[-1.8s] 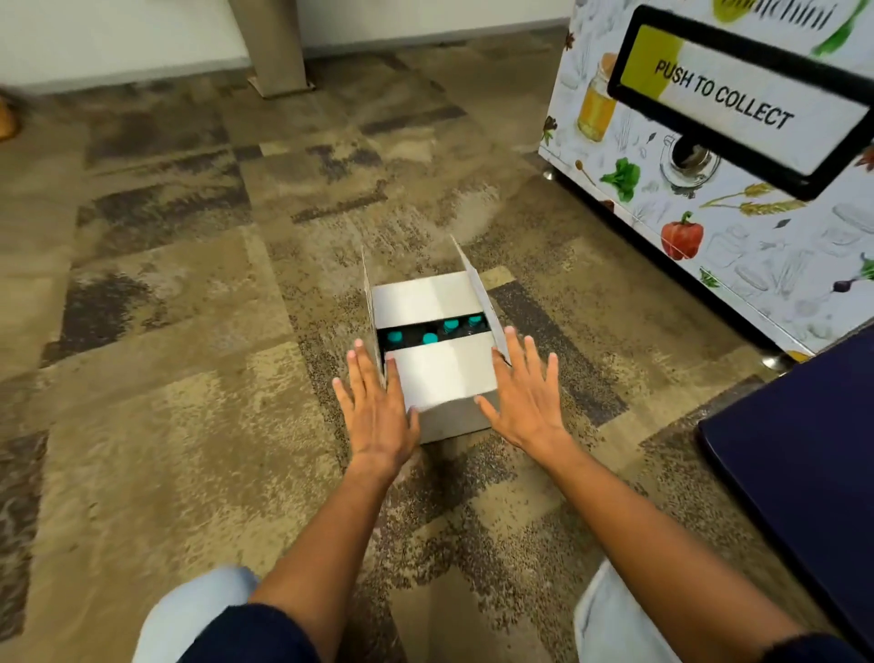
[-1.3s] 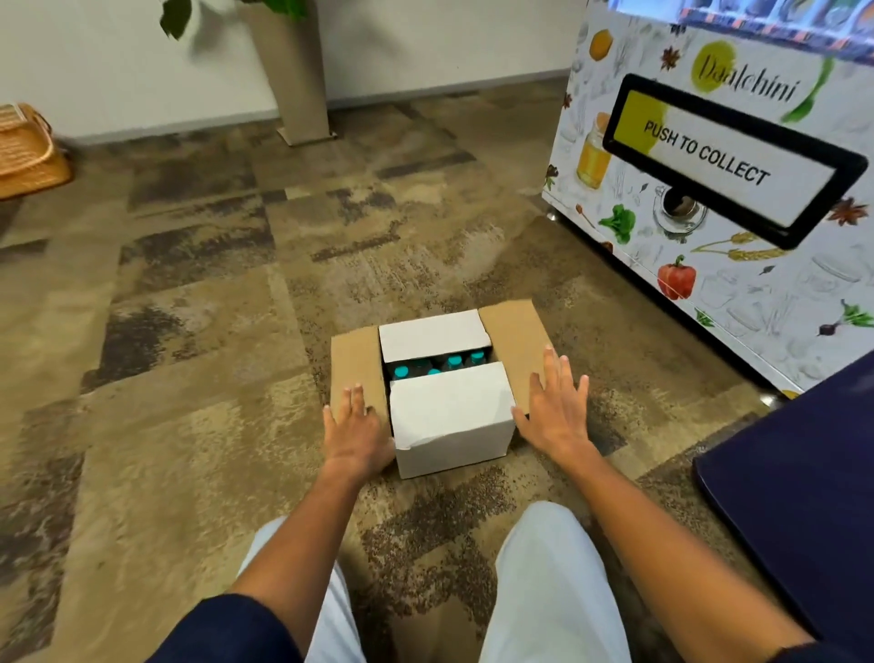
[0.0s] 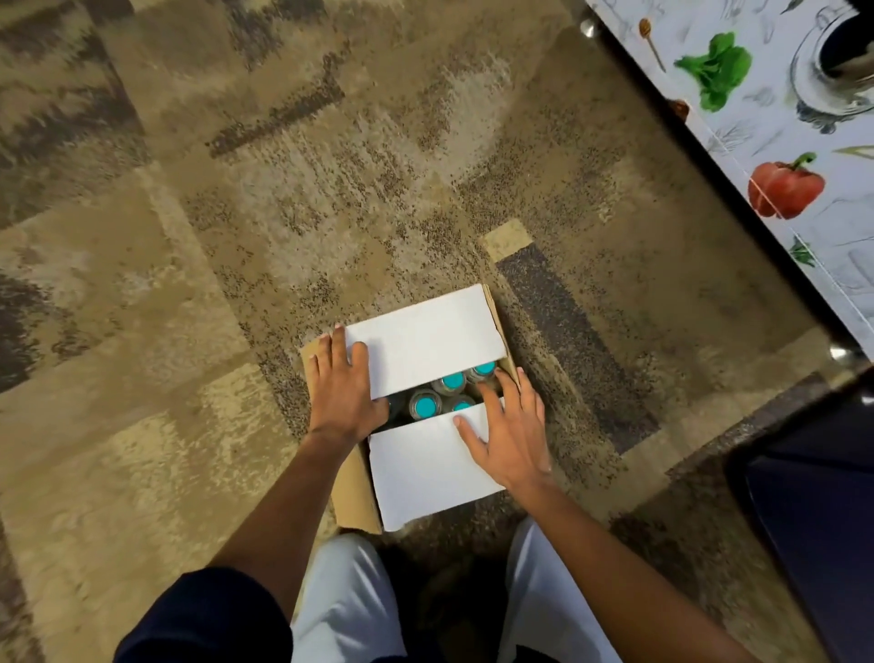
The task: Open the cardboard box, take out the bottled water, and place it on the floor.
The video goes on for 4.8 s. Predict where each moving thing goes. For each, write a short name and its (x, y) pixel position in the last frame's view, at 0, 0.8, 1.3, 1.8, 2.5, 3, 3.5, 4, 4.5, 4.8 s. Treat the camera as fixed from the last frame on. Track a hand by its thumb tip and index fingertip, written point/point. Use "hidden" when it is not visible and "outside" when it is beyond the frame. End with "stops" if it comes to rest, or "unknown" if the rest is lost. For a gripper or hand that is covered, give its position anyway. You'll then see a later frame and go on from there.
cardboard box: (423, 407) (435, 450) (438, 447) (439, 437) (442, 426) (433, 427) stops
water bottle with teal cap: hidden (398, 493) (398, 493) (398, 493) (398, 493) (401, 493) (403, 492) (401, 496) (478, 475) (619, 434)
water bottle with teal cap: hidden (436, 486) (436, 486) (436, 486) (436, 486) (436, 486) (436, 483) (436, 486) (530, 463) (660, 415)
left hand: (382, 400)/(358, 358) (380, 358)/(365, 360) (356, 436)/(348, 428) (364, 423)/(355, 377) (354, 352)/(336, 320) (413, 481)/(387, 448) (397, 503)/(392, 478) (409, 501)/(398, 469) (507, 452)/(482, 447) (643, 415)/(600, 417)
right hand: (462, 415)/(485, 390) (525, 513)/(537, 536) (503, 521)/(499, 508) (484, 367)/(475, 334) (447, 328)/(463, 286) (429, 454)/(435, 428) (428, 500)/(444, 473) (422, 502)/(443, 481) (528, 462)/(545, 442) (660, 401)/(677, 394)

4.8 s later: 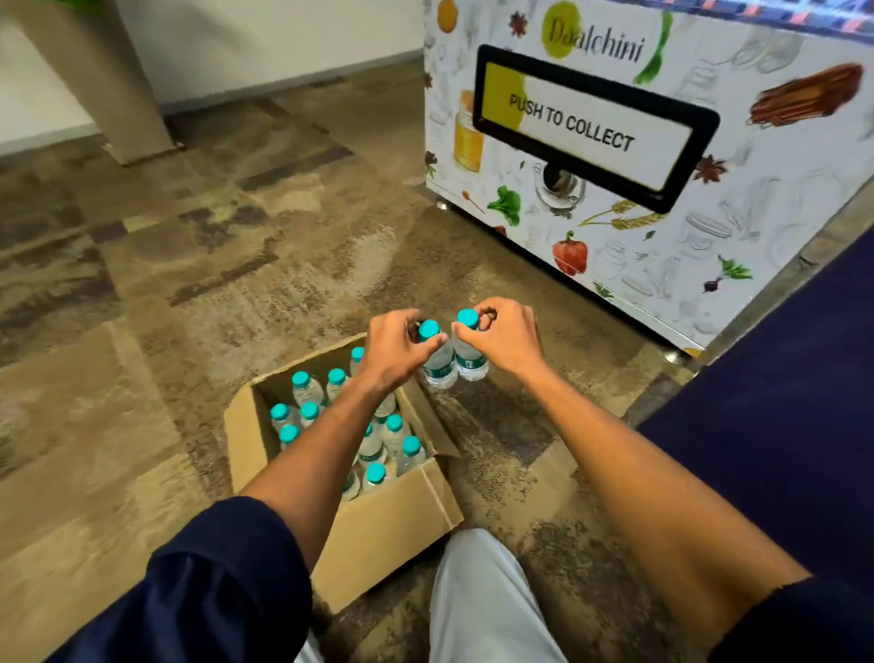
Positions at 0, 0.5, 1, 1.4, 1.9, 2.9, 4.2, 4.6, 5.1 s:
water bottle with teal cap: (437, 355) (465, 400) (458, 409) stops
water bottle with teal cap: (468, 346) (500, 401) (502, 406) stops
water bottle with teal cap: (374, 478) (374, 478) (374, 478) (374, 478) (374, 478) (374, 478) (374, 478) (374, 478) (391, 404)
water bottle with teal cap: (411, 455) (411, 455) (411, 455) (411, 455) (409, 457) (515, 372) (502, 437) stops
water bottle with teal cap: (395, 436) hidden hidden hidden (397, 442) (457, 369) hidden (459, 444) (459, 444)
water bottle with teal cap: (350, 483) (350, 483) (350, 483) (350, 483) (350, 483) (350, 483) (350, 483) (340, 474) (355, 405)
left hand: (445, 336)/(420, 345) (475, 391)/(469, 374) (464, 399)/(458, 376) (403, 419)/(402, 405) (397, 430)/(398, 414) (463, 351)/(453, 347) (386, 419)/(384, 399) (332, 467)/(338, 442) (367, 388)/(355, 383)
right hand: (453, 326)/(469, 325) (495, 391)/(505, 383) (500, 393)/(513, 374) (415, 426)/(424, 404) (410, 446)/(409, 432) (499, 345)/(514, 350) (405, 421)/(411, 405) (363, 478)/(369, 463) (380, 390)/(390, 377)

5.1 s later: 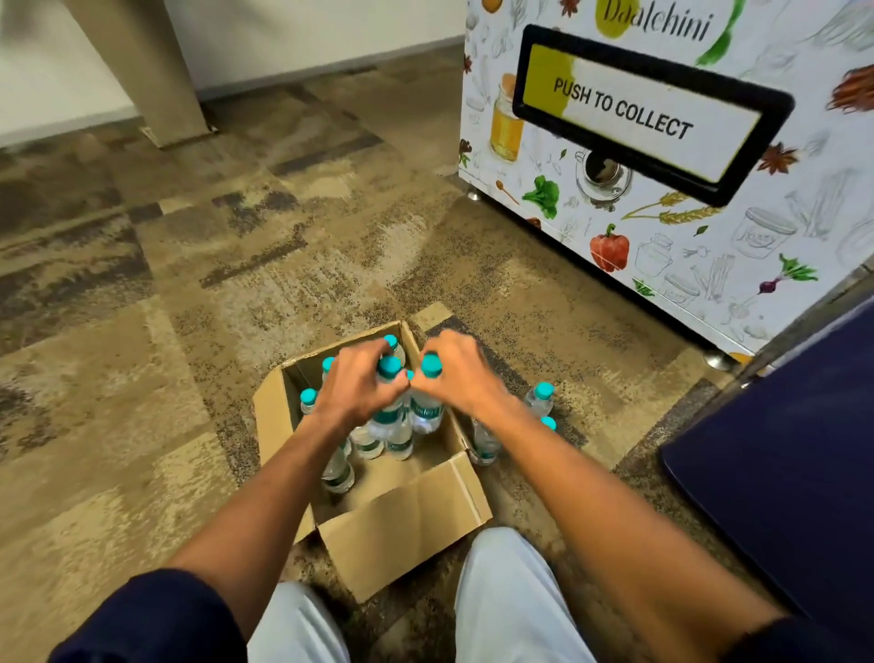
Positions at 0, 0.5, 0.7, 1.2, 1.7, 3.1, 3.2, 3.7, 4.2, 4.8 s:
water bottle with teal cap: (427, 394) (509, 345) (514, 379) (509, 385) stops
water bottle with teal cap: (399, 437) (399, 437) (399, 437) (399, 437) (399, 437) (482, 331) (483, 345) (482, 369) stops
water bottle with teal cap: (388, 394) (471, 350) (469, 378) (465, 389) stops
water bottle with teal cap: (383, 402) (383, 402) (383, 402) (383, 402) (383, 402) (443, 321) (449, 334) (442, 366) (437, 357) (437, 357)
left hand: (403, 376)/(390, 371) (469, 344)/(465, 328) (469, 372)/(470, 353) (472, 369)/(464, 350) (381, 399)/(379, 373) (441, 310)/(430, 303) (447, 323)/(437, 315) (443, 361)/(436, 350) (397, 347)/(392, 338) (372, 421)/(359, 408)
right hand: (416, 379)/(426, 366) (506, 340)/(506, 327) (513, 369)/(507, 359) (504, 365)/(506, 348) (404, 419)/(404, 388) (481, 326)/(484, 303) (485, 341)/(483, 322) (486, 365)/(481, 342) (434, 365)/(432, 348) (419, 402)/(399, 383)

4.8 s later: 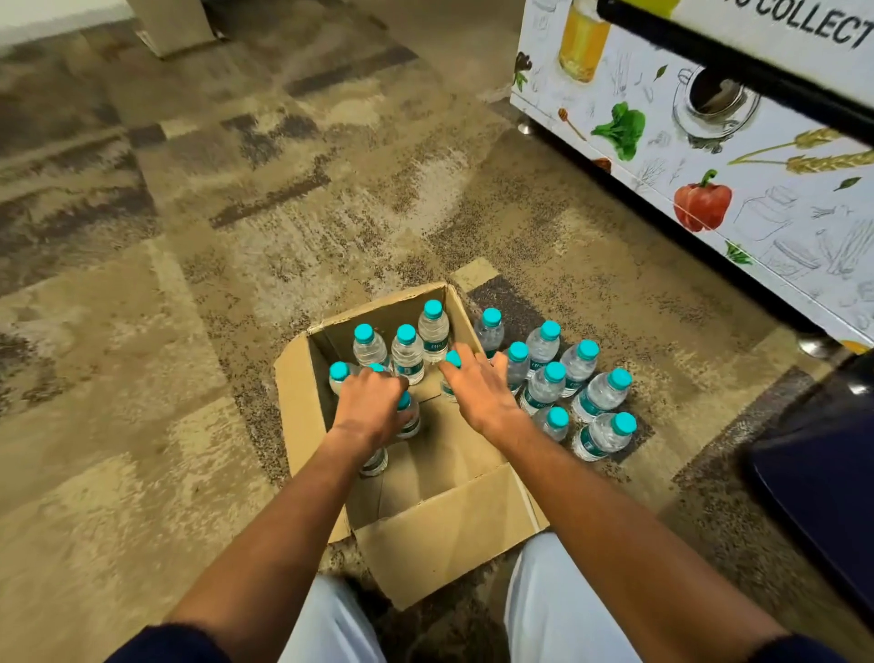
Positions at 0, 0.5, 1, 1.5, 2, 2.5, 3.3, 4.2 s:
water bottle with teal cap: (373, 461) (373, 461) (373, 461) (373, 461) (373, 461) (373, 461) (363, 450) (490, 324)
water bottle with teal cap: (406, 416) (409, 388) (504, 247) (536, 301) (526, 320) (521, 315) stops
water bottle with teal cap: (409, 380) (409, 380) (409, 380) (409, 380) (409, 380) (409, 380) (383, 414) (584, 319)
water bottle with teal cap: (452, 373) (462, 380) (578, 263) (579, 319) (576, 327) stops
left hand: (413, 404)/(398, 388) (419, 363)/(398, 355) (508, 221)/(486, 220) (546, 289)/(540, 269) (530, 310)/(525, 298) (435, 326)/(425, 312) (368, 437)/(353, 414) (478, 294)/(455, 282)
right hand: (470, 385)/(444, 360) (455, 350)/(459, 325) (576, 248)/(591, 223) (584, 315)/(581, 290) (574, 315)/(581, 294) (470, 339)/(473, 311) (394, 416)/(377, 387) (576, 271)/(587, 258)

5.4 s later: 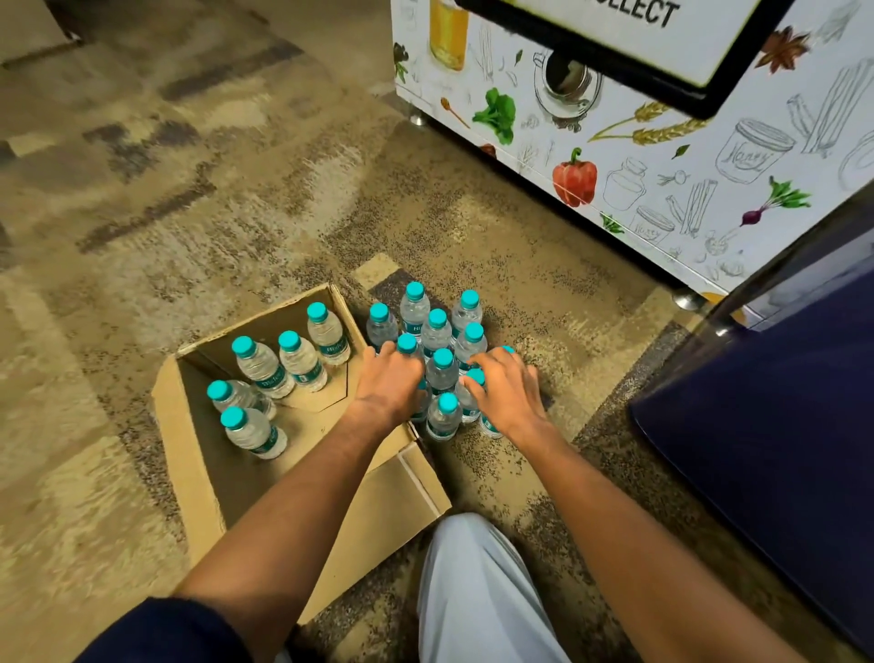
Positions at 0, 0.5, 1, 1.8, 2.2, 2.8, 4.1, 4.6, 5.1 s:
water bottle with teal cap: (253, 432) (257, 432) (261, 432) (278, 316) (483, 272) (511, 336) (503, 333) stops
water bottle with teal cap: (303, 361) (303, 361) (303, 361) (321, 306) (537, 268) (532, 370) stops
water bottle with teal cap: (328, 334) (328, 334) (328, 334) (328, 334) (328, 334) (328, 334) (328, 334) (317, 334) (304, 384)
left hand: (426, 387)/(416, 363) (296, 396)/(282, 369) (248, 420)/(243, 397) (287, 285)/(258, 282) (499, 261)/(473, 245) (516, 329)/(516, 309) (271, 373)/(253, 355) (238, 385)/(223, 383) (242, 357)/(225, 351)
right hand: (465, 375)/(473, 356) (355, 365)/(355, 345) (305, 366)/(277, 331) (320, 276)/(313, 251) (537, 252)/(545, 214) (536, 369)/(540, 343) (348, 339)/(352, 312) (322, 338)/(307, 316) (295, 352)/(302, 348)

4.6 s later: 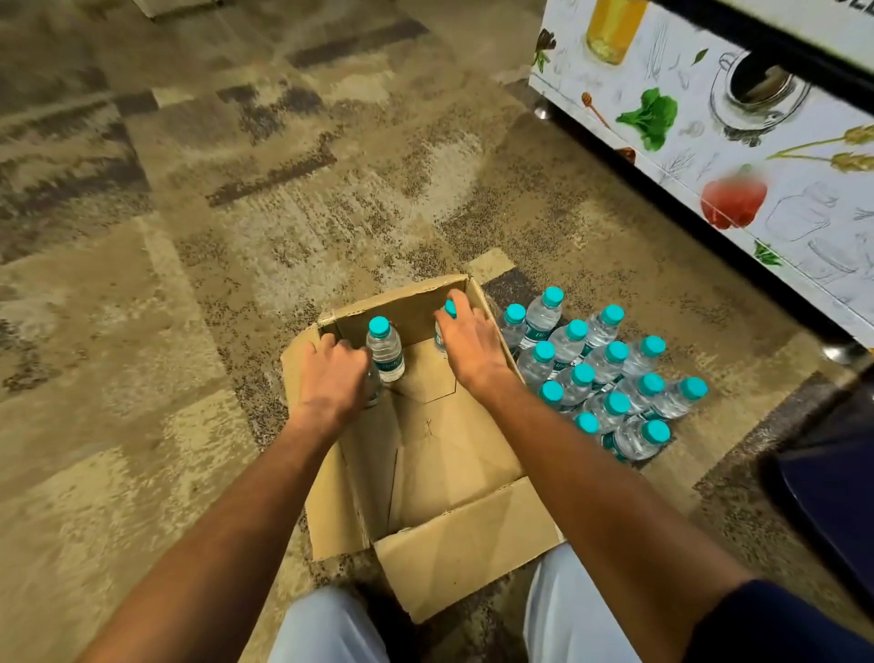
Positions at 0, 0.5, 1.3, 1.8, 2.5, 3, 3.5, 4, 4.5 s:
water bottle with teal cap: (366, 383) (390, 372) (529, 260) (512, 306) (510, 295) stops
water bottle with teal cap: (385, 349) (385, 349) (385, 349) (385, 349) (385, 349) (385, 349) (400, 370) (505, 362) (630, 431)
water bottle with teal cap: (445, 325) (442, 378) (599, 285) (576, 307) stops
left hand: (376, 367)/(359, 362) (399, 343)/(379, 332) (541, 245)/(529, 227) (522, 289)/(509, 280) (446, 319)/(421, 287) (364, 356)/(333, 312) (360, 375)/(326, 333) (456, 407)/(413, 342) (563, 457)/(518, 376)
right hand: (457, 332)/(443, 306) (445, 344)/(450, 341) (607, 268)/(613, 249) (585, 299)/(587, 280) (467, 319)/(474, 288) (403, 360)/(375, 309) (385, 372)/(389, 348) (520, 341)/(511, 306) (647, 415)/(656, 384)

